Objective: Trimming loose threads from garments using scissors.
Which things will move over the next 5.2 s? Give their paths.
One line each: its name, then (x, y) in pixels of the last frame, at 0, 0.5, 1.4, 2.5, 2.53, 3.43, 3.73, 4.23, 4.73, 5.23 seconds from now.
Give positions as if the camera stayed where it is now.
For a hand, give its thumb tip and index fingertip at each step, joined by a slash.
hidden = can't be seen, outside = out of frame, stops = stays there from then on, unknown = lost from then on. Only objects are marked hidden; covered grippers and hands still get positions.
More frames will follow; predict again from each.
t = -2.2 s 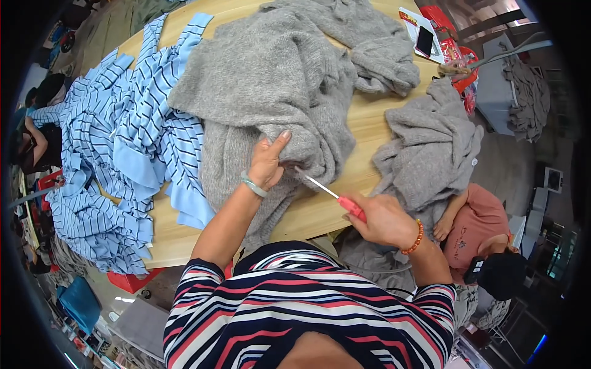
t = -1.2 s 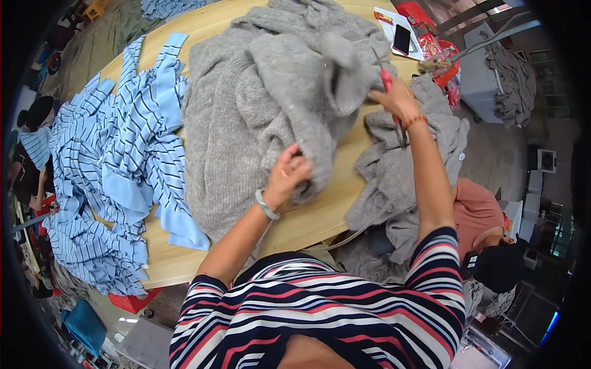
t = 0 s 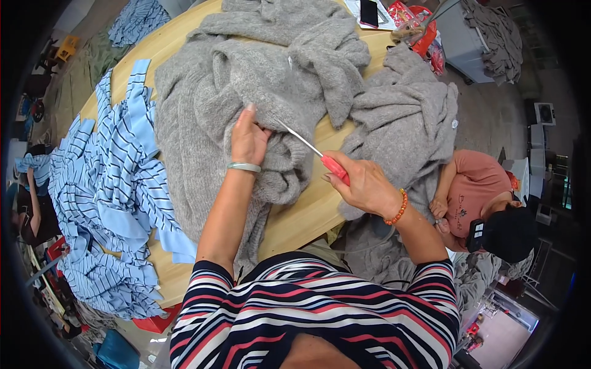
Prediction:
red-handled air blow gun with metal nozzle: (333, 166) (310, 159) (350, 183) (375, 170) (374, 171) (336, 172) (318, 183) (273, 225) (280, 252) (287, 271)
grey knit cardigan: (263, 106) (265, 105) (261, 105) (227, 122) (228, 124) (223, 142) (212, 146) (222, 144) stops
left hand: (256, 105)/(261, 100) (250, 106)/(254, 103) (295, 123)/(291, 132) (102, 173)/(97, 162) (142, 175)/(127, 162) (201, 226)/(189, 213) (222, 196)/(210, 176) (225, 179)/(212, 157) (232, 214)/(226, 192) (235, 234)/(243, 219)
right hand: (328, 177)/(328, 158) (312, 167)/(312, 149) (346, 195)/(350, 183) (370, 176)/(370, 161) (369, 177)/(369, 163) (328, 182)/(329, 162) (312, 194)/(312, 171) (279, 237)/(277, 218) (284, 262)/(287, 248) (290, 276)/(295, 264)

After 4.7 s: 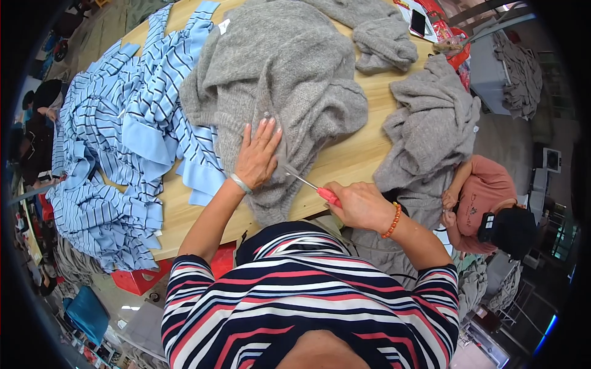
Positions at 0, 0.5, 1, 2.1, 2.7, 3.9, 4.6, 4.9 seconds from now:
red-handled air blow gun with metal nozzle: (328, 196) (328, 219) (331, 212) (328, 212) hidden (375, 69) (458, 149) (455, 143)
grey knit cardigan: (282, 88) (282, 88) (286, 99) (289, 92) (350, 115) (427, 111) stops
grey knit cardigan: (374, 32) (374, 32) (374, 32) (374, 32) (374, 32) (374, 32) (356, 21) (351, 14)
left hand: (277, 156)/(279, 131) (271, 180)/(287, 164) (275, 182)/(291, 167) (269, 142)/(274, 138) (355, 224)/(367, 219) (321, 104)/(322, 80) (369, 62)/(393, 50) (362, 35)/(369, 34)
right hand: (332, 205)/(335, 192) (332, 225)/(337, 213) (331, 223)/(333, 209) (331, 221)/(332, 209) (385, 141)/(375, 132) (377, 85)/(379, 68) (451, 149)/(459, 140) (448, 143)/(457, 135)

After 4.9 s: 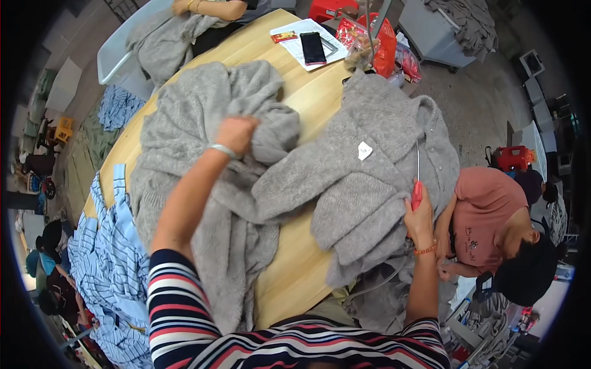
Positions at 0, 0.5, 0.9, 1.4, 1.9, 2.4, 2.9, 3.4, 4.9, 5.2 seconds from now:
red-handled air blow gun with metal nozzle: (417, 194) (360, 222) (284, 270) (277, 246) (251, 239) (243, 244) (260, 258) (271, 273) (236, 301) (235, 300)
grey knit cardigan: (222, 115) (164, 281) (173, 304) (182, 282) (179, 265) (157, 277) (185, 239) (185, 253) (193, 235) (191, 233)
left hand: (247, 131)/(255, 122) (184, 328)/(179, 316) (209, 325)/(188, 309) (127, 313)/(123, 305) (185, 274)/(155, 260) (72, 222)/(58, 219) (208, 255)/(201, 238) (206, 269)/(189, 256) (206, 250)/(205, 254) (184, 241)/(184, 230)
right hand: (408, 199)/(418, 179) (356, 230)/(365, 200) (286, 280)/(277, 256) (276, 260)/(271, 233) (254, 255)/(246, 227) (246, 258)/(233, 232) (261, 268)/(253, 243) (273, 281)/(265, 259) (242, 309)/(230, 289) (238, 308)/(228, 287)

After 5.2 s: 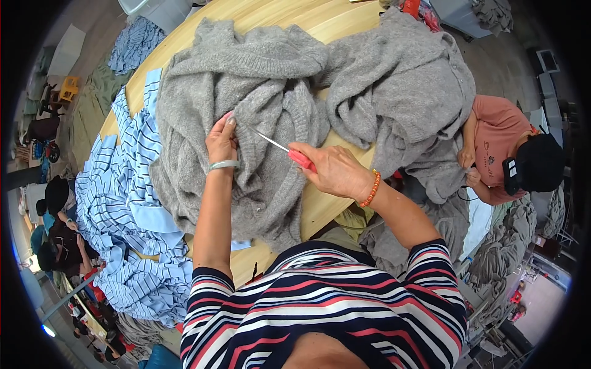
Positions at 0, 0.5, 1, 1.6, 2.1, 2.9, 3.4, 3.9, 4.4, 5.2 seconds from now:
red-handled air blow gun with metal nozzle: (300, 160) (287, 166) (329, 173) (328, 182) (316, 172) (323, 162) (321, 166) (325, 148) (504, 45) outside
grey knit cardigan: (242, 111) (242, 113) (238, 125) (248, 116) (247, 112) (250, 109) (249, 111) (233, 124) (259, 112) (207, 134)
left hand: (234, 117)/(233, 109) (235, 128)/(238, 120) (208, 205)/(207, 196) (257, 137)/(255, 138) (256, 147)/(252, 139) (261, 117)/(264, 116) (269, 127)/(272, 122) (314, 177)/(303, 158) (236, 181)/(221, 168) (92, 136)/(113, 112)
right hand: (303, 169)/(293, 144) (294, 170)/(287, 153) (326, 182)/(319, 166) (328, 188)/(325, 174) (317, 180)/(313, 165) (324, 170)/(323, 158) (323, 173)/(325, 165) (316, 160)/(306, 141) (485, 35)/(475, 12) outside

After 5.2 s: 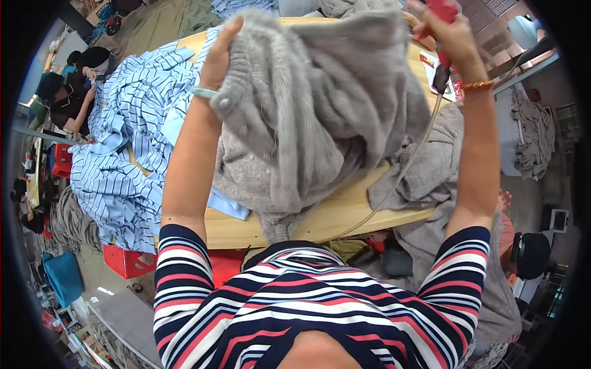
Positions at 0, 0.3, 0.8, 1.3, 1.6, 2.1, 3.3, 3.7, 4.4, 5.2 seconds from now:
red-handled air blow gun with metal nozzle: (440, 13) (365, 143) (306, 166) (416, 144) (351, 150) (345, 164) (354, 200) (381, 187) (341, 220) (498, 159)
grey knit cardigan: (319, 101) (311, 122) (315, 114) (336, 114) (331, 108) (332, 108) (330, 114) (328, 114) (322, 121) (440, 152)
left hand: (238, 25)/(264, 28) (254, 138)/(256, 137) (253, 98)/(261, 94) (284, 91)/(291, 92) (295, 96)/(299, 100) (299, 96)/(302, 95) (273, 112)/(287, 104) (316, 196)/(322, 195) (291, 150)/(294, 156) (380, 226)/(397, 209)
right hand: (428, 19)/(422, 8) (353, 149)/(352, 132) (304, 176)/(307, 154) (408, 144)/(412, 131) (349, 154)/(351, 137) (341, 169)/(343, 157) (348, 209)/(347, 190) (369, 196)/(371, 176) (343, 222)/(342, 208) (494, 146)/(493, 153)

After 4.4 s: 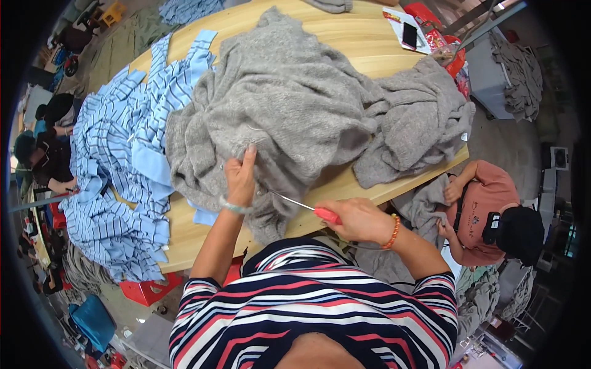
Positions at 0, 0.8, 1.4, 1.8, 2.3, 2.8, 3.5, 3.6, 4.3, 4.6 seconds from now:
red-handled air blow gun with metal nozzle: (326, 215) (490, 111) (390, 142) (385, 145) (346, 181) (331, 147) (329, 202) (326, 173) (321, 209) (302, 208)
grey knit cardigan: (286, 111) (426, 113) (417, 116) stops
grey knit cardigan: hidden (278, 116) (266, 119) (274, 124) (260, 121) (263, 132) stops
left hand: (258, 153)/(263, 158) (370, 212)/(385, 191) (328, 113)/(316, 107) (270, 186)/(264, 173) (302, 144)/(301, 123) (296, 143)/(293, 122) (284, 195)/(281, 168) (285, 195)/(281, 169) (269, 198)/(256, 181) (255, 188)/(245, 171)
right hand: (328, 217)/(325, 201) (483, 99)/(483, 106) (383, 145)/(387, 130) (380, 151)/(383, 131) (346, 188)/(344, 169) (332, 158)/(332, 143) (331, 210)/(330, 198) (328, 184)/(328, 174) (324, 214)/(314, 197) (305, 213)/(297, 199)

